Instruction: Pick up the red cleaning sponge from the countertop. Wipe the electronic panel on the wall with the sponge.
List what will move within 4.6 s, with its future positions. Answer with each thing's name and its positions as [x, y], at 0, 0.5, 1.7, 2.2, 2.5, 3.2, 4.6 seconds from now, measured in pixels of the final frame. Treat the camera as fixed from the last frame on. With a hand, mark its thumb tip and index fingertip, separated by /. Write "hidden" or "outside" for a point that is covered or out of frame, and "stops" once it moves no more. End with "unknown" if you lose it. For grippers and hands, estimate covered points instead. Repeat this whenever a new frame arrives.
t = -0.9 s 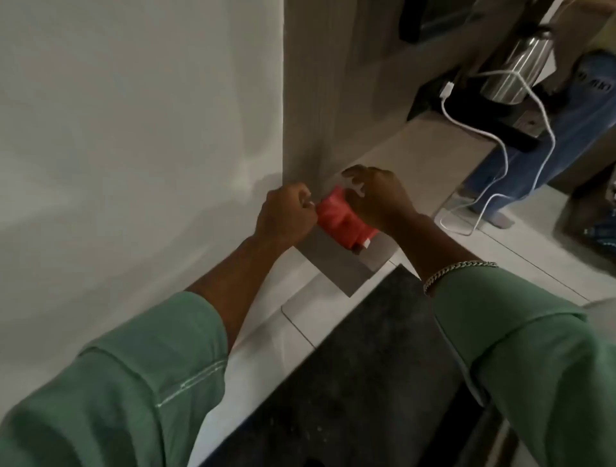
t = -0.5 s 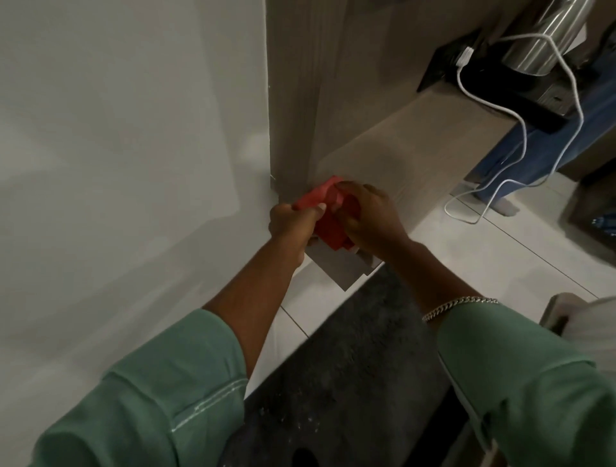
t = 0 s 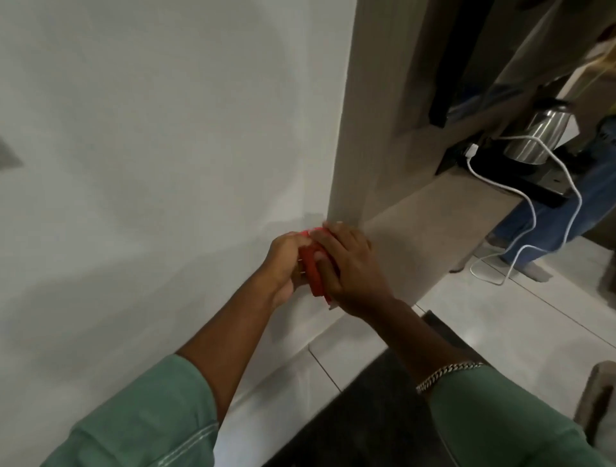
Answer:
red cleaning sponge: [315, 264] outside hidden hidden hidden hidden hidden
left hand: [306, 239]/[319, 236] outside unknown
right hand: [310, 255]/[310, 231] outside unknown

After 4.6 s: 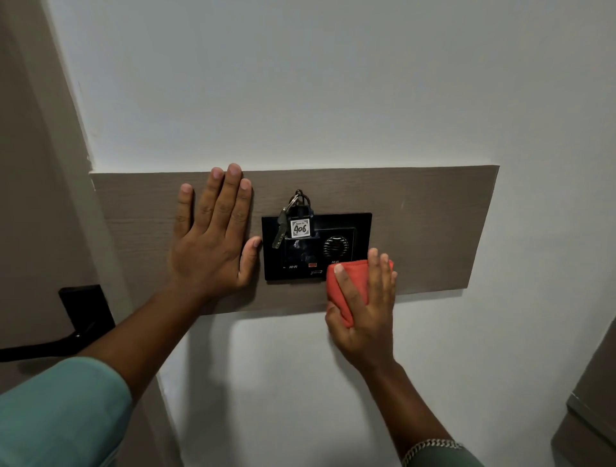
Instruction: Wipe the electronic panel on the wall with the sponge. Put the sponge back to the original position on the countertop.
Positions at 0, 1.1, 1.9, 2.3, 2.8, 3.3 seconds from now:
red cleaning sponge: [352, 287] [337, 262] [348, 234] [379, 249] [495, 341] outside
left hand: [254, 230]/[239, 176] [255, 231]/[240, 178] [251, 232]/[236, 177] [288, 294]/[277, 264] [485, 328]/[480, 323] [606, 403]/outside
right hand: [334, 299]/[344, 258] [325, 264]/[344, 224] [337, 257]/[319, 223] [374, 255]/[373, 214] [505, 347]/[519, 314] outside

